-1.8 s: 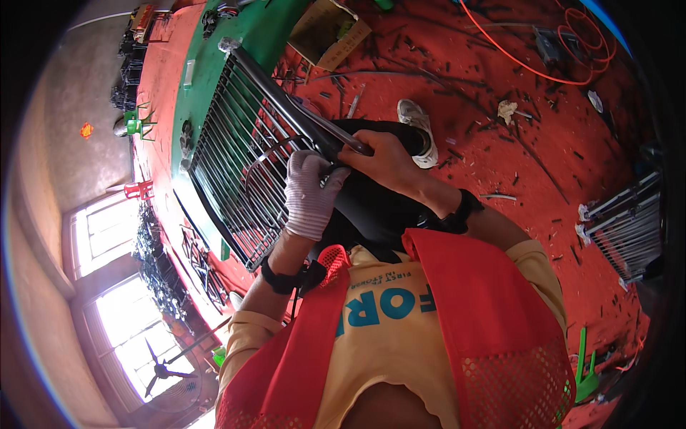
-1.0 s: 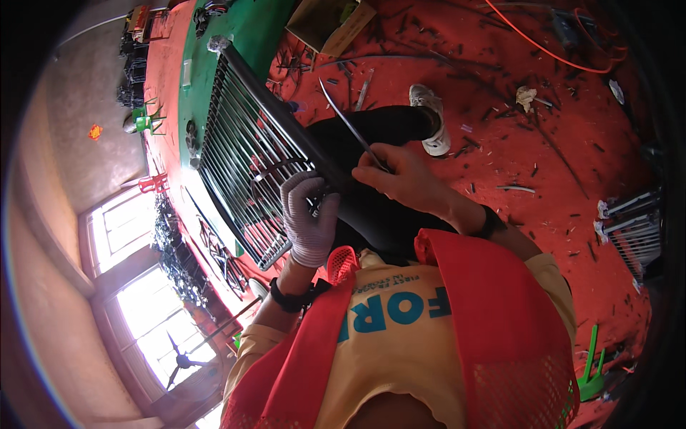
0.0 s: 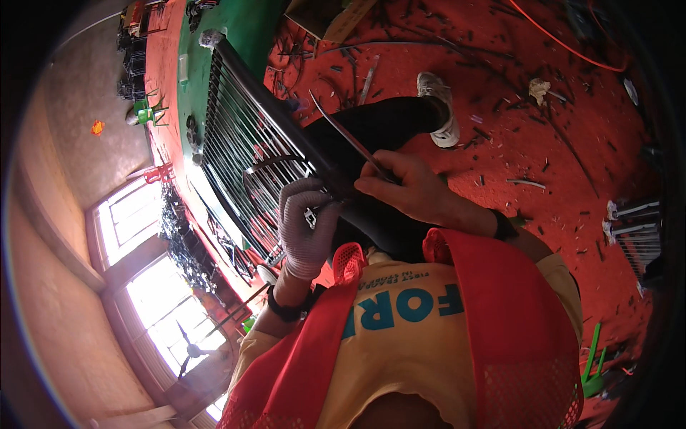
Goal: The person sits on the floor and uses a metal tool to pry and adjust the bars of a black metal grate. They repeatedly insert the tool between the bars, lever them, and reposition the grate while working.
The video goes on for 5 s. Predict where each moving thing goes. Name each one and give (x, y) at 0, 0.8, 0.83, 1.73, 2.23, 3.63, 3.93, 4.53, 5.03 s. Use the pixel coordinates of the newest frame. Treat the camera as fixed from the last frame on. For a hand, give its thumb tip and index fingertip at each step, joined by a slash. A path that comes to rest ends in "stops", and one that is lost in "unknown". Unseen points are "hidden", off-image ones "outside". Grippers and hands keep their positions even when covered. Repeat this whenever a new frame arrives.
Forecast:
black metal grate: (257, 158) (250, 191) (250, 194) (260, 195) (267, 179) stops
pointed metal tool: (349, 137) (378, 132) (382, 132) (388, 115) (388, 109) (348, 227) (401, 173) (399, 173) (367, 178)
dark plastic strip: (268, 160) (261, 153) (261, 154) (267, 143) (276, 126) (264, 147) (264, 141) (260, 148) (260, 151)
left hand: (330, 206)/(324, 198) (324, 198)/(326, 195) (323, 196)/(326, 193) (337, 170)/(333, 155) (357, 171)/(355, 158) (339, 170)/(352, 171) (352, 160)/(356, 152) (356, 167)/(353, 158) (355, 167)/(352, 160)
right hand: (360, 185)/(368, 184) (375, 179)/(387, 177) (376, 178)/(388, 175) (384, 155)/(393, 145) (383, 151)/(391, 143) (362, 248)/(353, 206) (424, 188)/(425, 170) (421, 182)/(424, 176) (387, 185)/(389, 175)

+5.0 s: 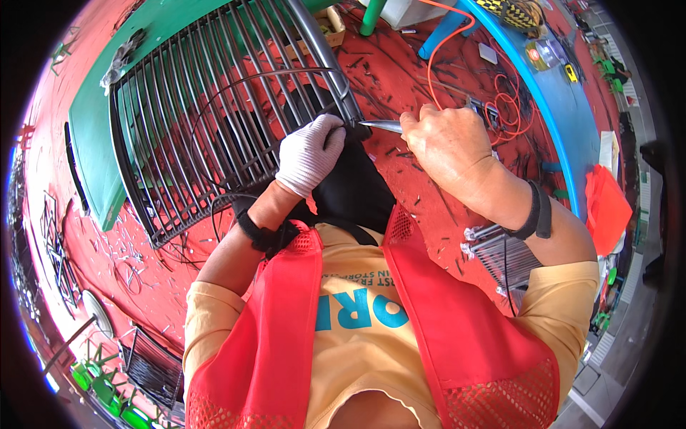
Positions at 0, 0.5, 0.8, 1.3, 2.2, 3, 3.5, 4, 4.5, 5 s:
black metal grate: (223, 118) (217, 121) (217, 116) (222, 114) (225, 108) (231, 102) (232, 101) (236, 98) (241, 94) (244, 96)
pointed metal tool: (392, 127) (378, 124) (395, 122) (382, 130) (399, 131) (384, 128) (381, 128) stops
dark plastic strip: (247, 78) (237, 83) (241, 82) (247, 79) (250, 82) (252, 84) (257, 80) (261, 61) (267, 62) (270, 66)
right hand: (413, 133)/(420, 126) (402, 131)/(407, 130) (419, 121)/(421, 123) (408, 134)/(410, 133) (412, 139)/(417, 131) (393, 136)/(403, 125) (388, 133)/(394, 122) (386, 136)/(396, 125) stops

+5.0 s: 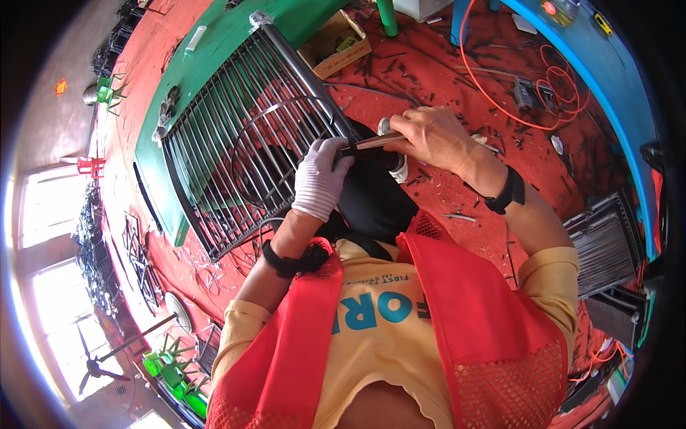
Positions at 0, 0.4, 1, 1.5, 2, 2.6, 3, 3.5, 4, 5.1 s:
black metal grate: (253, 139) (254, 139) (251, 139) (259, 133) (266, 129) (280, 118) (284, 109) (282, 105) (276, 109) (271, 114)
pointed metal tool: (384, 140) (381, 141) (399, 131) (364, 123) (366, 92) (400, 148) (395, 149) (387, 156) (385, 165) (363, 182)
dark plastic strip: (268, 108) (268, 105) (269, 112) (278, 104) (280, 95) (308, 209) (303, 217) (270, 152) (270, 159) (262, 151)
left hand: (347, 159)/(343, 145) (333, 163)/(328, 162) (344, 156)/(340, 155) (351, 154)/(343, 152) (352, 144)/(354, 135) (329, 136)/(330, 140) (333, 150)/(332, 155) (326, 160)/(324, 166) (319, 168)/(320, 174) (326, 187)/(322, 186)
right hand: (388, 148)/(403, 130) (388, 148)/(404, 134) (416, 133)/(435, 119) (370, 140)/(375, 140) (367, 123)/(366, 126) (410, 157)/(419, 154) (407, 157)/(427, 153) (401, 163)/(414, 155) (399, 171)/(411, 170) (375, 188)/(386, 188)

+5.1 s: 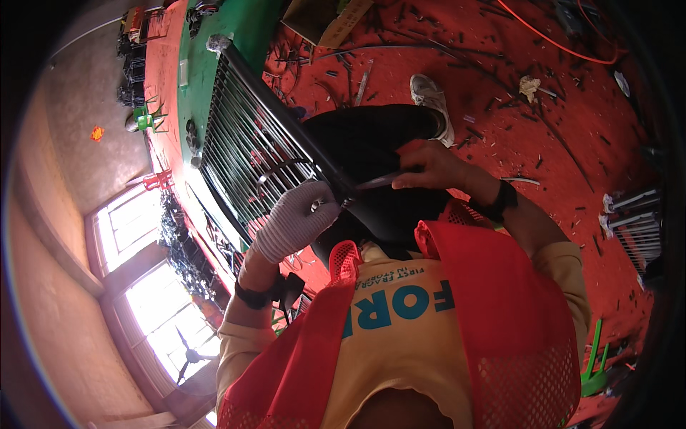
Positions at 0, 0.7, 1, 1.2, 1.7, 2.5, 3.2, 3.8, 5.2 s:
black metal grate: (255, 156) (256, 156) (258, 155) (259, 156) (261, 160) (265, 163) (267, 163) (270, 163) (263, 175)
pointed metal tool: (384, 180) (386, 178) (394, 173) (410, 130) (367, 147) (494, 102) (372, 132) (428, 110) (396, 134)
dark plastic strip: (281, 165) (280, 165) (280, 163) (282, 170) (280, 167) (324, 117) (313, 156) hidden hidden
left hand: (332, 210)/(330, 207) (337, 202)/(332, 206) (342, 201)/(335, 197) (347, 194)/(336, 190) (350, 209)/(329, 185) (329, 212)/(291, 202) (332, 210)/(296, 194) (340, 211)/(318, 200) (370, 187)/(358, 179)
right hand: (396, 189)/(415, 179) (396, 189)/(415, 175) (405, 181)/(417, 160) (400, 162)/(406, 159) (373, 177)/(380, 181) (506, 98)/(504, 98) (389, 170)/(384, 158) (436, 138)/(443, 141) (386, 158)/(401, 165)

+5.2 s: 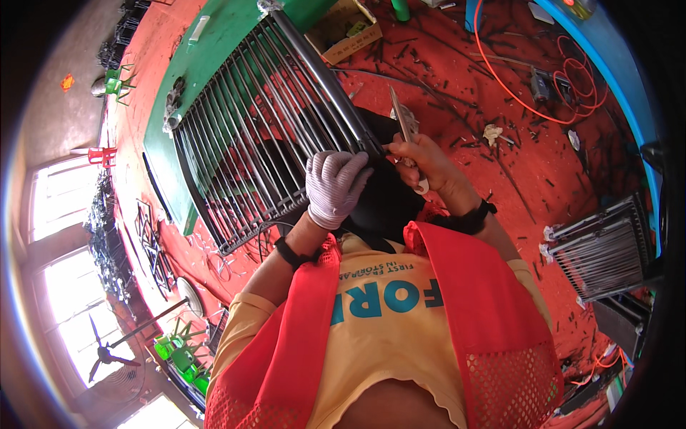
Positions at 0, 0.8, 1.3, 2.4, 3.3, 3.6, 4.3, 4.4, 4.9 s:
black metal grate: (268, 131) (262, 137) (265, 137) (262, 134) (257, 121) (263, 78) (331, 100) (332, 96) (350, 89)
pointed metal tool: (405, 127) (407, 123) (413, 117) (420, 120) (425, 84) hidden (225, 109) (268, 101) (344, 116)
left hand: (365, 171)/(365, 155) (360, 172)/(355, 160) (305, 206)/(299, 189) (277, 229)/(263, 217) (270, 215)/(254, 203) (278, 209)/(251, 205) (367, 188)/(347, 166) (378, 189)/(365, 175) (380, 191)/(380, 180)
right hand: (392, 144)/(401, 154) (398, 136)/(404, 144) (407, 125)/(401, 130) (412, 114)/(416, 129) (416, 94)/(396, 119) unknown

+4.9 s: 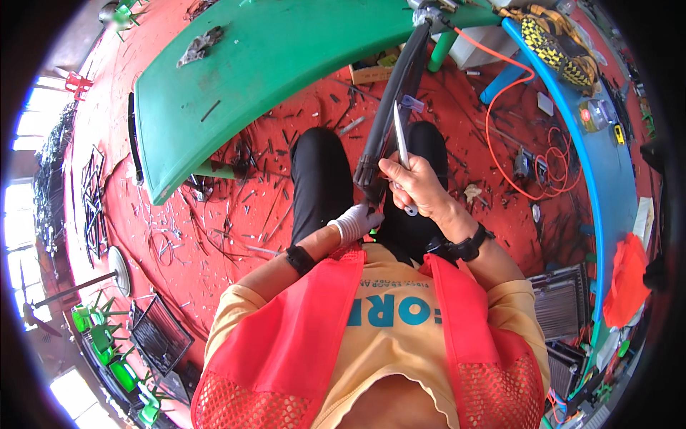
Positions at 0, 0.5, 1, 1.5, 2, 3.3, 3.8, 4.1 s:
black metal grate: (391, 118) (401, 131) (396, 131) stops
pointed metal tool: (402, 145) (414, 184) (411, 183) (529, 175) (511, 191) (399, 204) (391, 202) (385, 196)
dark plastic strip: hidden hidden hidden (450, 205) (386, 199) (340, 182) (336, 182) (324, 181)
left hand: (380, 217)/(379, 207) (347, 209)/(357, 201) (376, 208)/(373, 194) (427, 197)/(435, 176) (266, 165)/(273, 181) (330, 207)/(337, 202) (324, 201)/(335, 194) (314, 201)/(323, 194)
right hand: (384, 161)/(390, 174) (401, 203)/(400, 212) (402, 202)/(404, 213) (489, 209)/(486, 202) (492, 214)/(493, 220) (403, 214)/(421, 217) (393, 211)/(412, 213) (389, 204)/(408, 205)

